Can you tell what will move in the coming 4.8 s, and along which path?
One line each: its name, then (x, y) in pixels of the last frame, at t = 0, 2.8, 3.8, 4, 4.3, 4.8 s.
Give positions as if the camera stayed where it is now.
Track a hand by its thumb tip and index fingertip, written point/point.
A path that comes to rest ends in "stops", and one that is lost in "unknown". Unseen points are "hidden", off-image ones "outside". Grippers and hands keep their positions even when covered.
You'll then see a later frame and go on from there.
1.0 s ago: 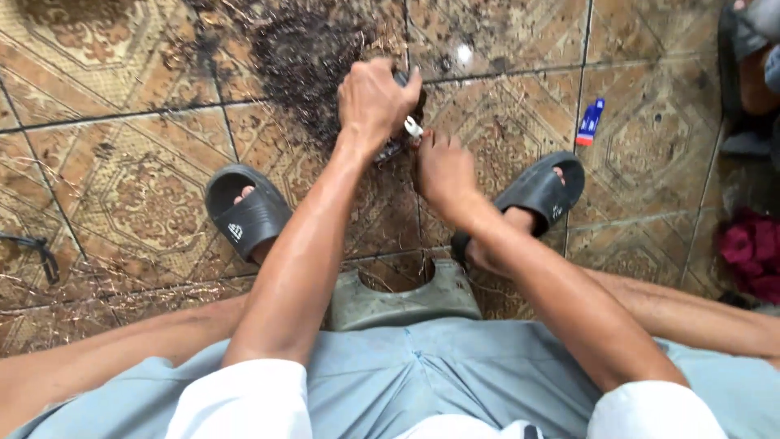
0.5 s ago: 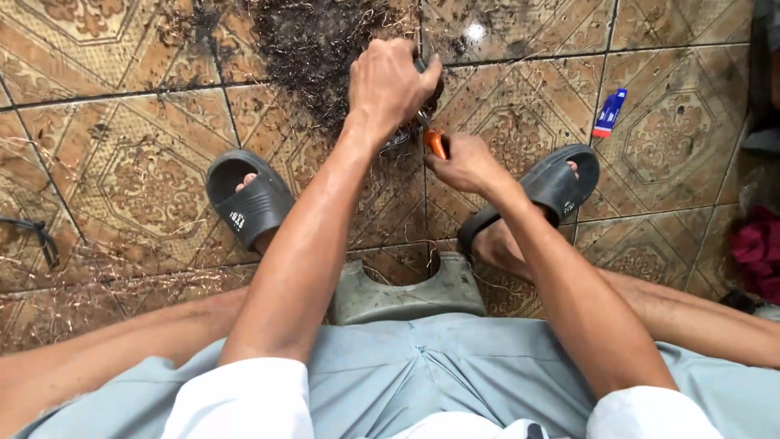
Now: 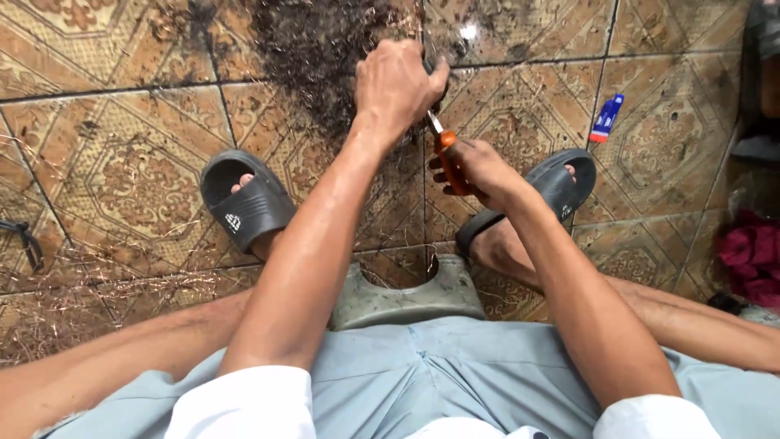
orange-handled needle-nose pliers: (445, 141) (447, 140) (429, 167) (434, 165) (457, 168) (448, 168)
metal motor stator with copper windings: (417, 91) (424, 110) (423, 110) (424, 112) (425, 107) (408, 99)
left hand: (445, 54)/(417, 77) (428, 65)/(423, 80) (426, 64)/(414, 79) (436, 60)/(420, 83) (436, 59)/(423, 81) (408, 43)/(393, 45)
right hand: (446, 136)/(437, 157) (446, 139)/(439, 156) (420, 190)/(433, 181) (426, 192)/(443, 163) (456, 172)/(451, 188) (457, 170)/(439, 174)

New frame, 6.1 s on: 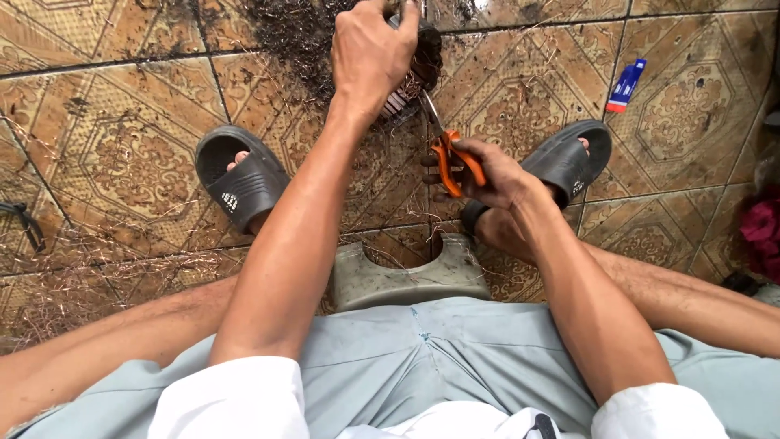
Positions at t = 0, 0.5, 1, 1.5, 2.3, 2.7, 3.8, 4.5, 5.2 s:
orange-handled needle-nose pliers: (446, 140) (443, 135) (424, 137) (453, 139) (457, 129) (442, 139) (452, 128) stops
metal motor stator with copper windings: (409, 67) (411, 66) (414, 73) (422, 69) (419, 68) (421, 69) stops
left hand: (408, 1)/(402, 2) outside/(403, 4) (414, 9)/(407, 17) (425, 12)/(411, 28) (422, 12)/(411, 3) (422, 4)/(416, 12) (425, 12)/(411, 19) (425, 19)/(402, 18) (428, 17)/(422, 34)
right hand: (454, 142)/(448, 148) (449, 135)/(438, 142) (414, 164)/(431, 134) (456, 145)/(447, 150) (462, 128)/(458, 137) (431, 159)/(442, 148) (444, 133)/(441, 143) (454, 127)/(440, 136) (457, 121)/(442, 134)

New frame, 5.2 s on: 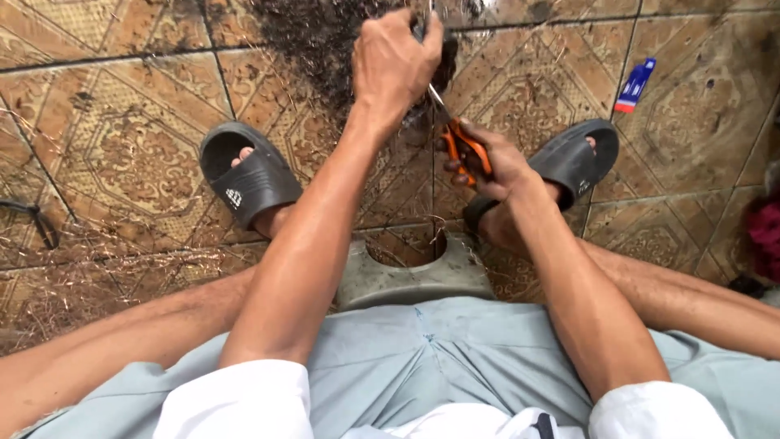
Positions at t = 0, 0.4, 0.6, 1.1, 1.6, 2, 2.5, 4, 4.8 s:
orange-handled needle-nose pliers: (451, 128) (437, 130) (456, 125) (436, 122) (434, 117) (452, 116) (433, 128) (446, 112) (444, 113)
left hand: (432, 12)/(425, 30) (423, 10)/(417, 42) (422, 9)/(419, 41) (422, 9)/(416, 29) (427, 6)/(421, 10) (429, 6)/(414, 13) (435, 4)/(428, 9) (420, 3)/(407, 44) (429, 7)/(411, 43)
right hand: (460, 119)/(444, 132) (423, 148)/(433, 144) (469, 116)/(443, 126) (424, 146)/(433, 140) (433, 142)/(435, 130) (462, 110)/(446, 119) (423, 147)/(429, 138) (462, 109)/(438, 122) (457, 101)/(430, 119)

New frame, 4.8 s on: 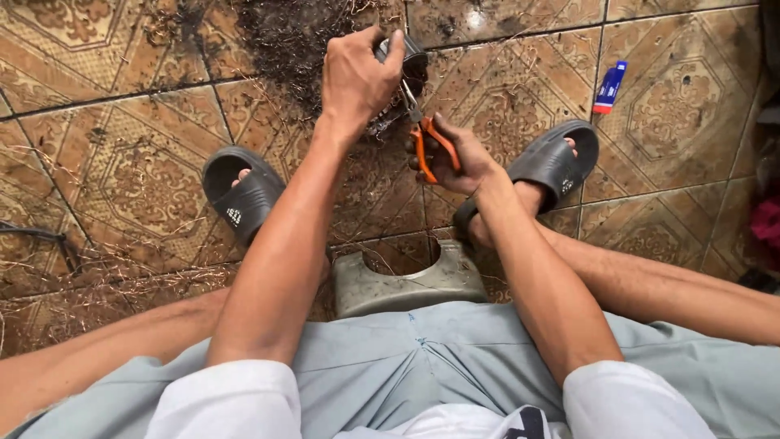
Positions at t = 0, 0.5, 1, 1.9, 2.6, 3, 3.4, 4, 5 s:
orange-handled needle-nose pliers: (423, 127) (412, 123) (417, 121) (409, 116) (418, 114) (404, 123) (429, 123) (426, 132) (404, 125)
metal motor stator with copper windings: (397, 82) (405, 83) (397, 73) (395, 75) (394, 71) (399, 69) (400, 73) (394, 67) (392, 64)
left hand: (397, 34)/(385, 67) (400, 36)/(391, 34) (386, 24)/(386, 42) (381, 26)/(375, 50) (382, 22)/(383, 37) (399, 26)/(389, 40) (396, 17)/(392, 4) (390, 15)/(383, 44) (385, 16)/(378, 49)
right hand: (434, 116)/(411, 133) (411, 140)/(411, 139) (424, 105)/(411, 133) (402, 114)/(394, 134) (422, 102)/(406, 127) (398, 133)/(405, 138) (431, 120)/(424, 135) (431, 126)/(418, 139) (404, 137)/(406, 140)

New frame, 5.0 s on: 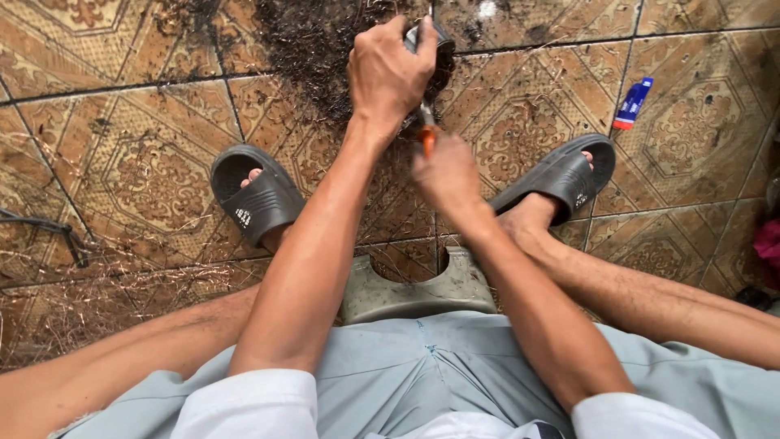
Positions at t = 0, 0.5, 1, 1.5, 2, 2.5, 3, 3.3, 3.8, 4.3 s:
orange-handled needle-nose pliers: (429, 132) (427, 134) (459, 135) (457, 122) (430, 106) (446, 117) (436, 117) (440, 113) (439, 102) (452, 113)
left hand: (423, 21)/(411, 53) (422, 21)/(416, 51) (417, 23)/(410, 32) (422, 16)/(405, 39) (430, 12)/(415, 43) (422, 13)/(417, 44) (417, 14)/(417, 39) (429, 15)/(420, 52) (421, 8)/(419, 44) (418, 12)/(415, 36)
right hand: (428, 144)/(429, 147) (424, 148)/(424, 152) (460, 139)/(455, 146) (459, 122)/(452, 133) (427, 137)/(431, 128) (445, 116)/(441, 128) (429, 124)/(431, 131) (433, 121)/(432, 138) (446, 136)/(452, 114) (454, 111)/(441, 122)

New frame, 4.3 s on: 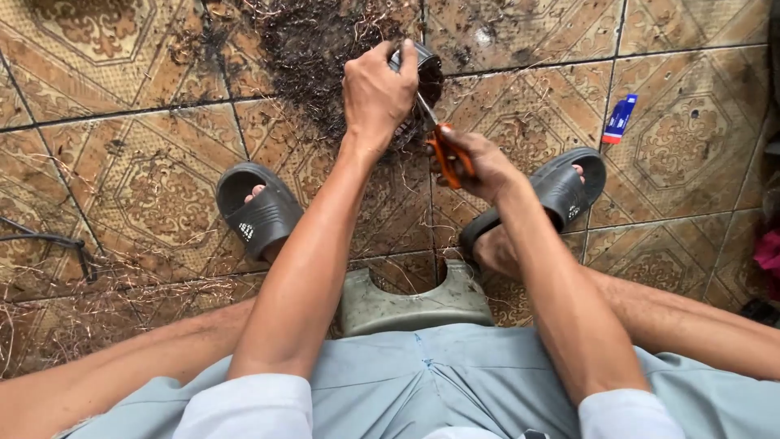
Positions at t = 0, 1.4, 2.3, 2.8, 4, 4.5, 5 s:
orange-handled needle-nose pliers: (441, 134) (445, 135) (440, 103) (429, 117) (448, 124) (436, 113) (437, 128)
metal motor stator with copper windings: (413, 84) (414, 96) (408, 54) (418, 74) (438, 76) (431, 78) (435, 65)
left hand: (405, 45)/(404, 65) (405, 37)/(407, 66) (401, 17)/(398, 54) (417, 28)/(411, 54) (433, 31)/(425, 58) (433, 34)/(414, 60) (440, 30)/(428, 67)
right hand: (443, 132)/(432, 143) (445, 127)/(438, 147) (453, 108)/(435, 119) (445, 152)/(453, 125) (437, 131)/(437, 138) (452, 131)/(456, 134) (418, 135)/(429, 140)

